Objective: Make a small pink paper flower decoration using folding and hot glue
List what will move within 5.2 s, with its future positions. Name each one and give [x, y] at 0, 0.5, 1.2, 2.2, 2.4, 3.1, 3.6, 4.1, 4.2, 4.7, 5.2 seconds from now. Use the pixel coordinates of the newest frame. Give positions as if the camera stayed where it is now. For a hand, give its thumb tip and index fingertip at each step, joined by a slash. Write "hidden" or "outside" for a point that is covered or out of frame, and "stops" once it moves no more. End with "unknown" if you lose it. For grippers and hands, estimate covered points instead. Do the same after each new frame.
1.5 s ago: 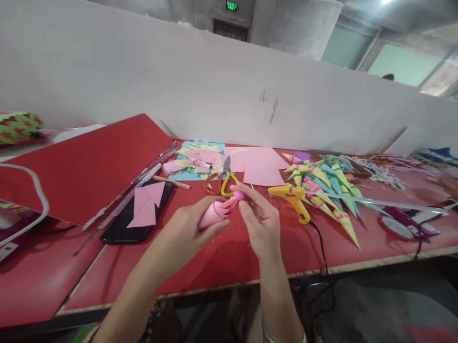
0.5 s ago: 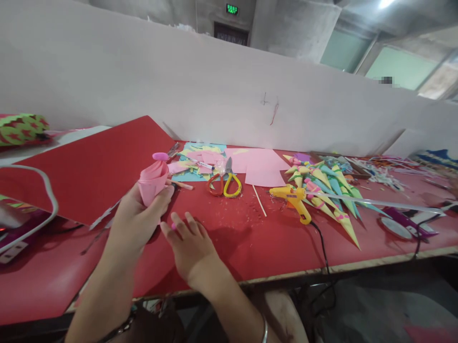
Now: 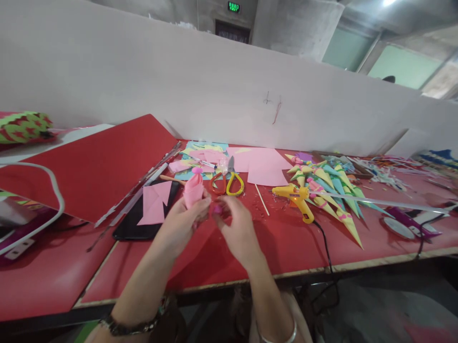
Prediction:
pink paper cone flower: [193, 190] [216, 194] [216, 195] [223, 197] [226, 197] [223, 191] [229, 194] [233, 197] [233, 197] [233, 199] [232, 203]
small magenta clay lump: [218, 209] [234, 198] hidden hidden [239, 206] [236, 207] [237, 215] [240, 222] [240, 222] [239, 225] [237, 231]
left hand: [215, 200]/[209, 201] [234, 200]/[234, 200] [233, 200]/[231, 205] [242, 206]/[234, 216] [242, 207]/[239, 214] [237, 200]/[238, 214] [239, 201]/[239, 219] [245, 204]/[235, 223] [245, 205]/[234, 224] [247, 209]/[235, 225] [248, 216]/[237, 228]
right hand: [216, 215]/[211, 204] [234, 203]/[231, 194] [234, 204]/[228, 205] [251, 196]/[251, 192] [252, 195]/[250, 192] [250, 195]/[249, 194] [250, 197]/[248, 193] [244, 202]/[243, 199] [243, 202]/[243, 199] [245, 200]/[244, 199] [243, 205]/[242, 206]

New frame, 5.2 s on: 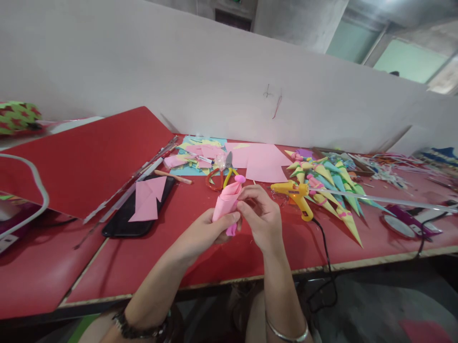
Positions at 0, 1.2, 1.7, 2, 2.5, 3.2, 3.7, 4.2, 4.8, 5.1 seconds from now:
pink paper cone flower: [227, 200] [208, 184] [213, 185] [212, 186] [212, 189] [216, 204] [217, 206] [218, 208] stops
small magenta clay lump: [231, 230] [221, 198] [223, 201] [224, 203] [226, 206] [216, 241] [215, 245] [219, 247] stops
left hand: [243, 214]/[231, 226] [222, 193]/[220, 209] [224, 197]/[223, 207] [230, 200]/[229, 202] [230, 201]/[232, 197] [229, 227]/[230, 225] [229, 229]/[232, 228] [234, 232]/[234, 232] stops
right hand: [238, 202]/[237, 203] [224, 207]/[224, 193] [229, 202]/[225, 203] [233, 202]/[226, 204] [256, 191]/[253, 186] [246, 195]/[244, 192] [232, 210]/[229, 210] [228, 216]/[226, 211] [233, 215]/[229, 211] [230, 216]/[230, 212]

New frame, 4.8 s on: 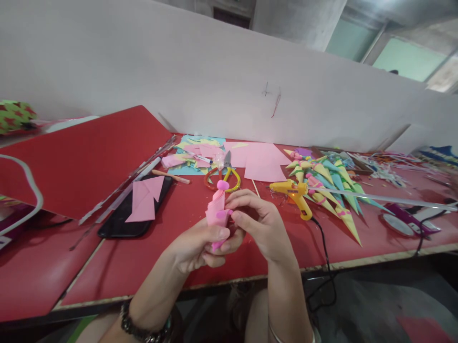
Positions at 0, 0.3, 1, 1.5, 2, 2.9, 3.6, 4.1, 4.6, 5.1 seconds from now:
pink paper cone flower: [217, 209] [218, 209] [219, 207] [232, 194] [230, 192] [205, 177] [233, 193] [231, 199] [222, 195] [210, 189]
small magenta clay lump: [216, 246] [218, 245] [224, 240] [227, 220] [225, 219] [226, 198] [253, 196] [249, 199] [251, 195] [237, 196]
left hand: [232, 230]/[236, 232] [235, 231]/[234, 232] [233, 228]/[236, 227] [233, 207]/[237, 221] [235, 209]/[235, 215] [219, 189]/[217, 208] [228, 203]/[226, 226] [238, 218]/[237, 222] [236, 211]/[228, 214] [235, 203]/[232, 202]
right hand: [230, 215]/[227, 211] [227, 216]/[228, 212] [230, 212]/[229, 211] [242, 196]/[242, 200] [246, 192]/[247, 183] [226, 202]/[221, 195] [257, 191]/[253, 174] [251, 195]/[244, 177] [251, 192]/[249, 177] [234, 198]/[232, 195]

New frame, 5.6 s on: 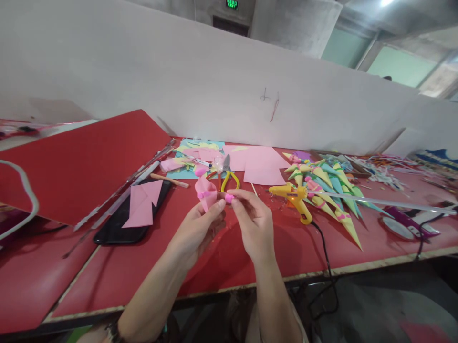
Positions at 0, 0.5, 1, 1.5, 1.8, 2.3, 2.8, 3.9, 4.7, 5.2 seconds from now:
pink paper cone flower: [205, 191] [206, 193] [207, 194] [207, 195] [202, 192] [210, 195] [212, 195] [219, 198] [219, 200] [215, 200]
small magenta clay lump: [228, 198] [228, 201] [228, 200] [233, 205] [227, 203] [232, 211] [233, 213] hidden hidden hidden
left hand: [229, 200]/[227, 202] [231, 203]/[230, 203] [232, 202]/[230, 202] [232, 205]/[230, 203] [226, 200]/[227, 204] [234, 206]/[230, 203] [235, 207]/[231, 204] [238, 212]/[235, 216] [239, 213]/[230, 223] [238, 211]/[234, 215]
right hand: [233, 200]/[226, 195] [231, 203]/[230, 200] [231, 202]/[226, 201] [242, 196]/[239, 198] [266, 190]/[262, 187] [248, 195]/[248, 187] [249, 195]/[248, 190] [243, 197]/[238, 192] [226, 205]/[220, 200] [225, 204]/[219, 198]

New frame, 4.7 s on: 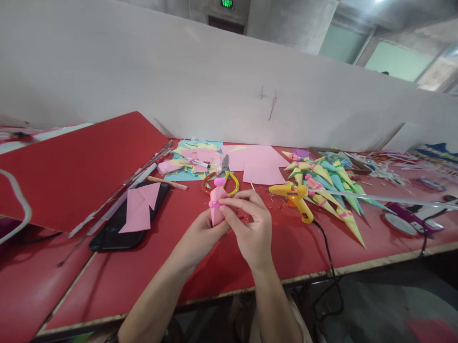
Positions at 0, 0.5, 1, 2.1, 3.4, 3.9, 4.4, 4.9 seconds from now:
pink paper cone flower: [217, 202] [214, 201] [214, 203] [195, 196] [201, 196] [197, 197] [211, 197] [215, 202]
small magenta clay lump: hidden hidden hidden [220, 206] [219, 202] [222, 203] [229, 207] [228, 207]
left hand: [238, 214]/[229, 225] [237, 213]/[233, 217] [233, 213]/[227, 214] [220, 202]/[215, 208] [225, 201]/[224, 205] [224, 200]/[215, 216] [233, 204]/[230, 213] [236, 209]/[225, 223]
right hand: [224, 207]/[218, 201] [223, 206]/[216, 200] [221, 208]/[217, 207] [224, 207]/[216, 201] [227, 205]/[219, 204] [252, 192]/[247, 185] [244, 195]/[239, 185] [245, 194]/[239, 186]

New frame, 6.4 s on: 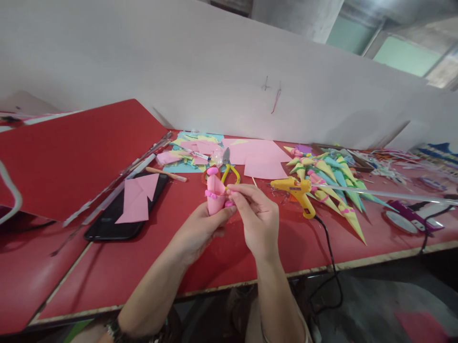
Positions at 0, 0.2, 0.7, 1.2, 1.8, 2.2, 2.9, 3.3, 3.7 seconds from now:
pink paper cone flower: [215, 192] [217, 194] [217, 193] [218, 193] [218, 192] [216, 194] [218, 199] [213, 199] [200, 189]
small magenta clay lump: [228, 203] [230, 205] [230, 204] hidden hidden hidden hidden [225, 212] [223, 200]
left hand: [242, 207]/[230, 211] [242, 208]/[232, 213] [242, 208]/[232, 212] [240, 206]/[228, 215] [241, 206]/[227, 215] [238, 210]/[223, 218] [234, 217]/[228, 222] [233, 219]/[224, 221] [227, 199]/[216, 210]
right hand: [234, 195]/[228, 190] [235, 195]/[234, 197] [236, 194]/[236, 191] [225, 200]/[218, 195] [230, 200]/[223, 196] [228, 203]/[220, 196] [227, 208]/[221, 207] [233, 215]/[218, 203] [225, 204]/[219, 199]

